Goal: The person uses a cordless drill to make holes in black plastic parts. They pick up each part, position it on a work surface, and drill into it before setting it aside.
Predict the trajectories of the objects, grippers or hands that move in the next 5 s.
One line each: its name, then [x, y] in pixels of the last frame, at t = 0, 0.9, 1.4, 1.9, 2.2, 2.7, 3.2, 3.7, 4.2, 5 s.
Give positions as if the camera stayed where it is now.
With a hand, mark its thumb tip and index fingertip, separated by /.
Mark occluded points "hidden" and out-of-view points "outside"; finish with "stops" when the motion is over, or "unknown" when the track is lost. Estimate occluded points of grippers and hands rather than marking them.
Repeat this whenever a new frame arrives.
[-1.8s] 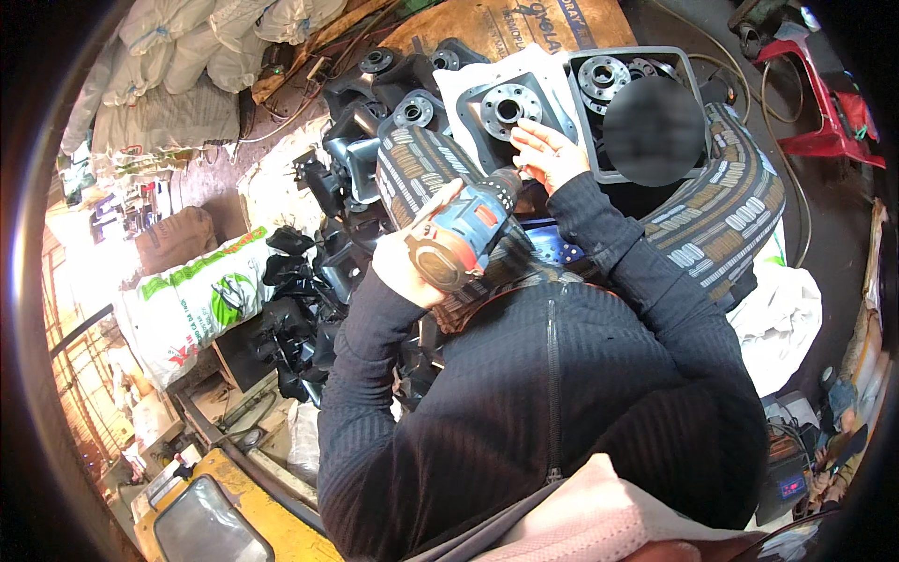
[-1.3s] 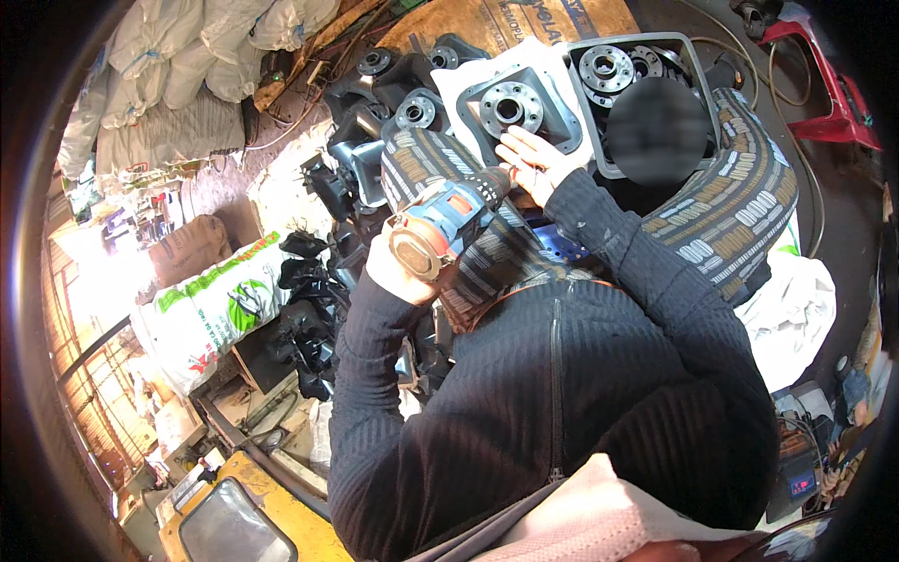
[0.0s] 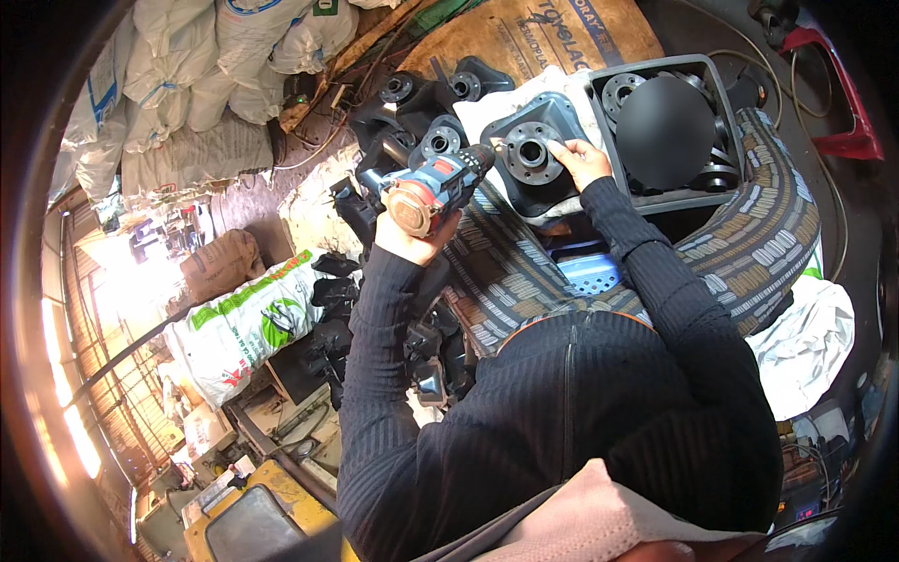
blue and red cordless drill: [433, 188] [435, 174] [436, 163] [445, 171] [445, 161] [501, 249] [503, 262] [493, 261] [474, 205] [470, 198]
handful of small silver screws: hidden hidden hidden hidden hidden [594, 193] [587, 200] [578, 206] hidden hidden
left hand: [455, 221]/[433, 190] [454, 206]/[439, 166] [457, 187]/[453, 161] [447, 202]/[450, 172] [460, 186]/[455, 167] [524, 277]/[522, 246] [524, 287]/[523, 264] [513, 283]/[512, 250] [491, 235]/[493, 204] [477, 221]/[486, 194]
right hand: [549, 146]/[555, 152] [529, 142]/[540, 156] [539, 148]/[553, 162] [543, 157]/[564, 173] [541, 149]/[560, 163] [598, 167]/[567, 156] [583, 173]/[569, 156] [573, 180]/[555, 174] [570, 151]/[563, 153] [552, 156]/[553, 160]

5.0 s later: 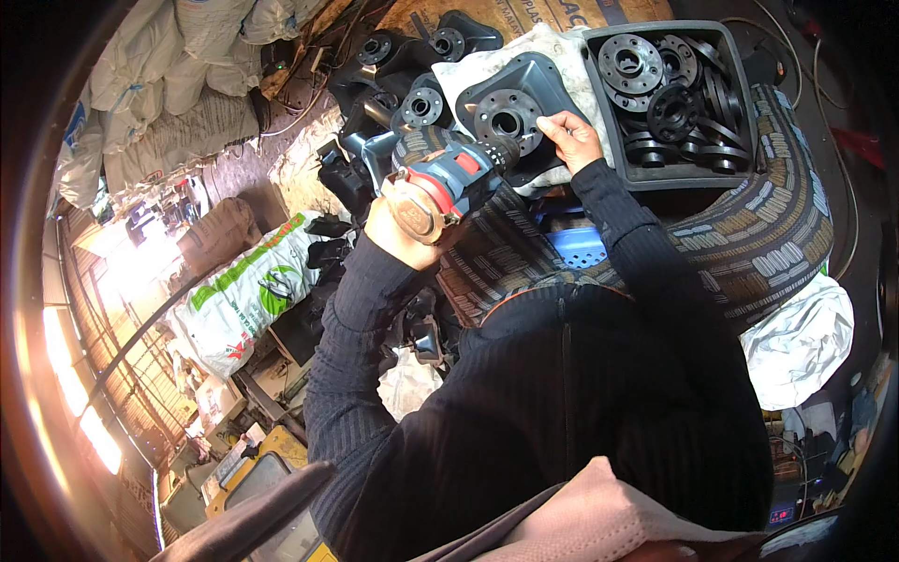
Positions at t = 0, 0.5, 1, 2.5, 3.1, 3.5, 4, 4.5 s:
blue and red cordless drill: [442, 183] [450, 167] [470, 184] [477, 250] [476, 260] [426, 223] [420, 196] [418, 198]
left hand: [451, 207]/[459, 178] [453, 202]/[459, 169] [466, 184]/[477, 155] [499, 272]/[496, 245] [488, 281]/[470, 225] [452, 249]/[447, 219] [443, 231]/[436, 209] [439, 227]/[431, 200]
right hand: [540, 124]/[541, 128] [538, 124]/[537, 129] [535, 124]/[537, 134] [563, 146]/[547, 144] [538, 152]/[516, 144] [550, 158]/[534, 139] [561, 147]/[544, 139] [566, 159]/[554, 125]

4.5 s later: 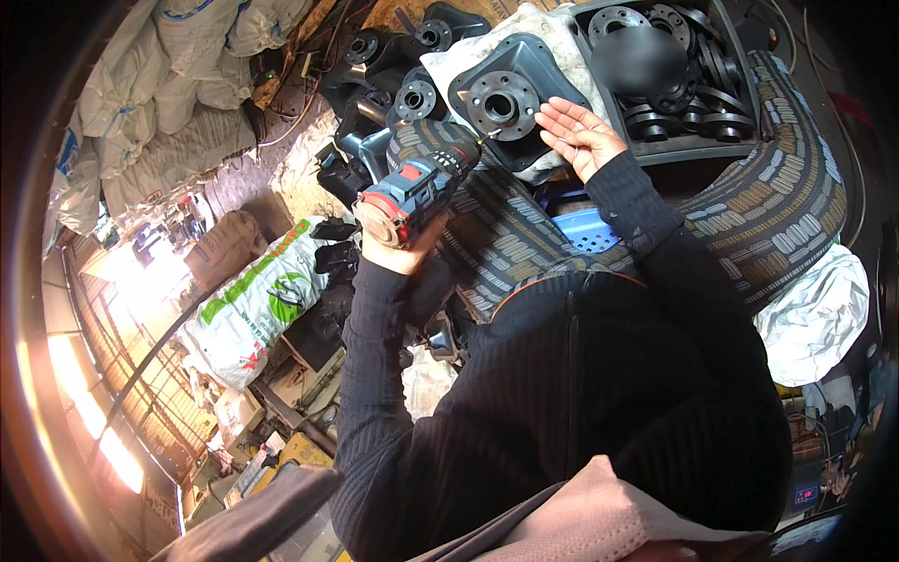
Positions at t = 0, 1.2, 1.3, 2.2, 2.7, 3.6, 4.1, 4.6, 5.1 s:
blue and red cordless drill: [416, 190] [436, 196] [435, 197] [454, 219] [448, 224] [461, 218] [423, 147] [414, 155] [431, 131]
left hand: [440, 218]/[430, 190] [453, 203]/[453, 171] [454, 205]/[448, 170] [485, 255]/[480, 229] [482, 258]/[480, 229] [469, 244]/[478, 214] [445, 170]/[439, 139] [427, 144]/[447, 119] [440, 129]/[448, 112]
right hand: [567, 138]/[551, 104] [552, 104]/[530, 91] [552, 102]/[530, 90] [556, 120]/[524, 105] [550, 121]/[537, 109] [539, 117]/[526, 115] [532, 103]/[532, 106] [524, 116]/[532, 117] [525, 113]/[531, 121]

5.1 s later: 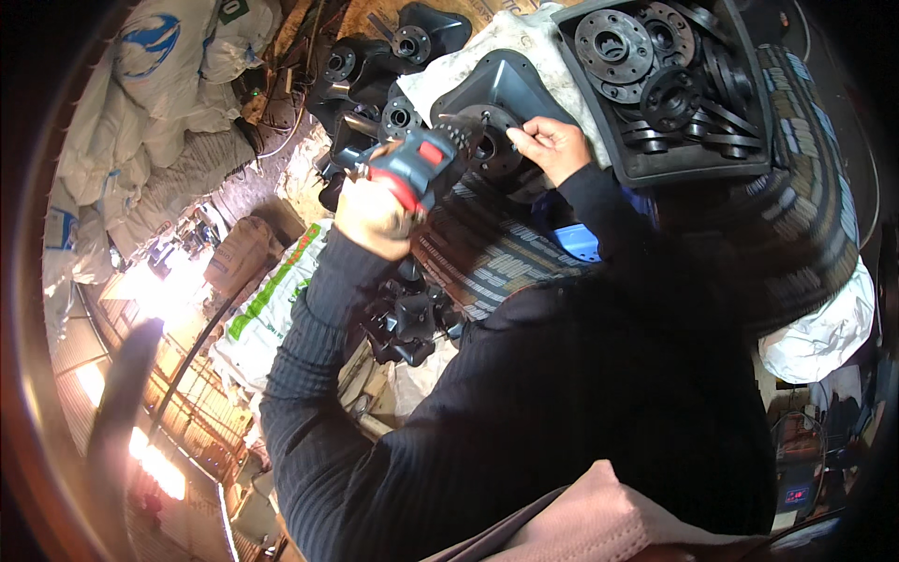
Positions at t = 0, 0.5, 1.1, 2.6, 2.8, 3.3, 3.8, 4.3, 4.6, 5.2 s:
blue and red cordless drill: [416, 171] [522, 293] [513, 288] [513, 288] [513, 288] [513, 288] [518, 291] [502, 270] [447, 276] [471, 284]
black plastic square horn: [499, 115] [511, 129] [334, 275] hidden hidden hidden hidden hidden hidden hidden
round black flange with holes: [487, 142] [508, 126] hidden hidden hidden hidden hidden hidden hidden hidden
black plastic square horn: hidden hidden hidden [430, 275] [330, 291] [512, 122] [506, 142] stops
round black flange with holes: hidden hidden hidden [690, 90] [672, 87] [694, 80] [514, 115] [510, 118] [496, 148] [496, 148]
left hand: [421, 183]/[428, 158] [502, 323]/[496, 279] [354, 269]/[358, 264] [432, 282]/[424, 287] [348, 304]/[339, 304] [504, 132]/[500, 118] [492, 326]/[489, 291] [496, 309]/[489, 274] [461, 318]/[449, 302] [487, 335]/[470, 301]
right hand: [511, 136]/[519, 142] [563, 95]/[558, 92] [482, 167]/[472, 144] [754, 97]/[748, 86] [668, 95]/[691, 77] [670, 79]/[691, 78] [541, 99]/[550, 96] [537, 112]/[559, 98] [573, 131]/[554, 124] [551, 163]/[518, 144]

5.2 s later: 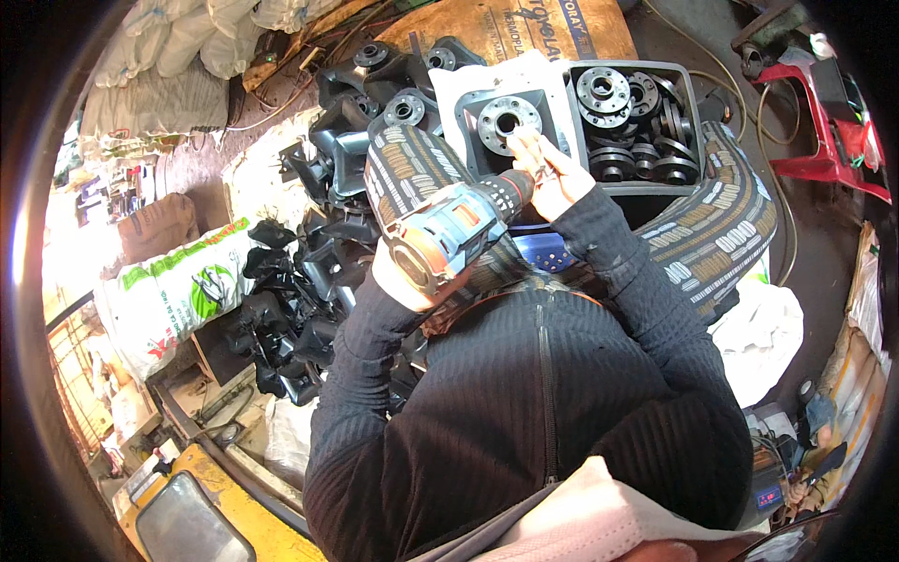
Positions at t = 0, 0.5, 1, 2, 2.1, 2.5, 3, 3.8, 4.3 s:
blue and red cordless drill: [449, 232] [457, 242] [425, 211] [397, 137] [398, 135] [404, 128] [404, 141] [441, 190] [463, 201]
handful of small silver screws: [545, 173] [546, 185] hidden hidden hidden hidden hidden [565, 165] [555, 164]
left hand: [469, 267]/[473, 209] [461, 258]/[459, 196] [444, 230]/[453, 197] [422, 164]/[413, 124] [427, 159]/[416, 120] [430, 154]/[434, 118] [420, 155]/[424, 130] [473, 217]/[481, 186] [496, 232]/[505, 205]
right hand: [547, 148]/[523, 131] [537, 148]/[519, 151] [544, 142]/[532, 144] [514, 119]/[518, 133] [512, 119]/[516, 134] [516, 128]/[524, 142] [517, 135]/[532, 149] [564, 140]/[549, 124] [562, 140]/[544, 133]

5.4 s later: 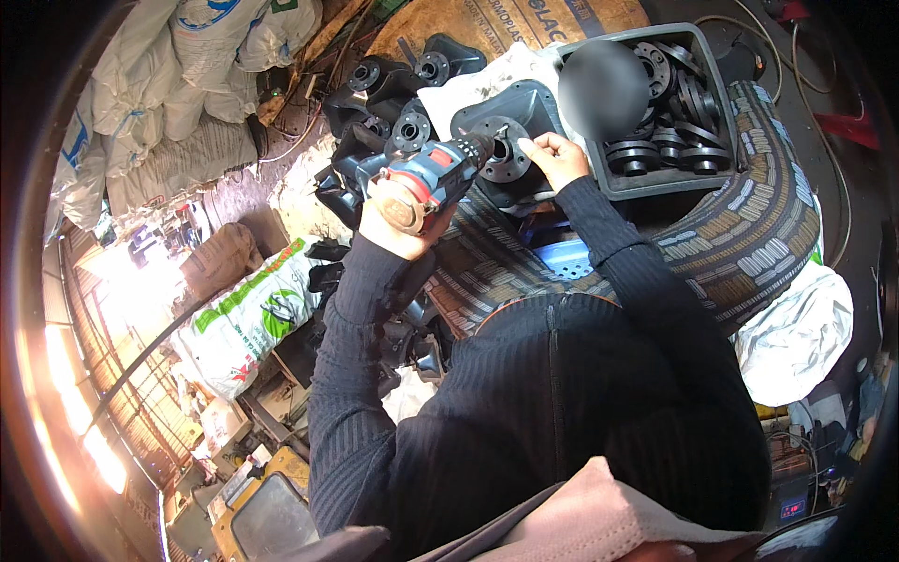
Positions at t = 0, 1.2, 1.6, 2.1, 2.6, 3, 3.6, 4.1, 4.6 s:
blue and red cordless drill: [426, 180] [432, 163] [455, 260] [454, 268] [447, 266] [431, 213] [436, 204] [448, 213] [439, 238]
handful of small silver screws: hidden hidden [569, 188] [573, 212] [561, 190] hidden hidden hidden hidden
left hand: [446, 211]/[440, 175] [447, 197]/[445, 165] [478, 289]/[481, 260] [474, 304]/[477, 277] [468, 285]/[471, 265] [452, 247]/[449, 214] [443, 237]/[457, 210] [462, 230]/[465, 192] [466, 270]/[471, 241]
right hand: [520, 147]/[529, 153] [535, 139]/[537, 137] [567, 167]/[543, 138] [559, 187]/[526, 163] [556, 154]/[528, 154] [529, 138]/[527, 137] [519, 146]/[518, 146] [519, 149]/[517, 148] [567, 181]/[561, 118]

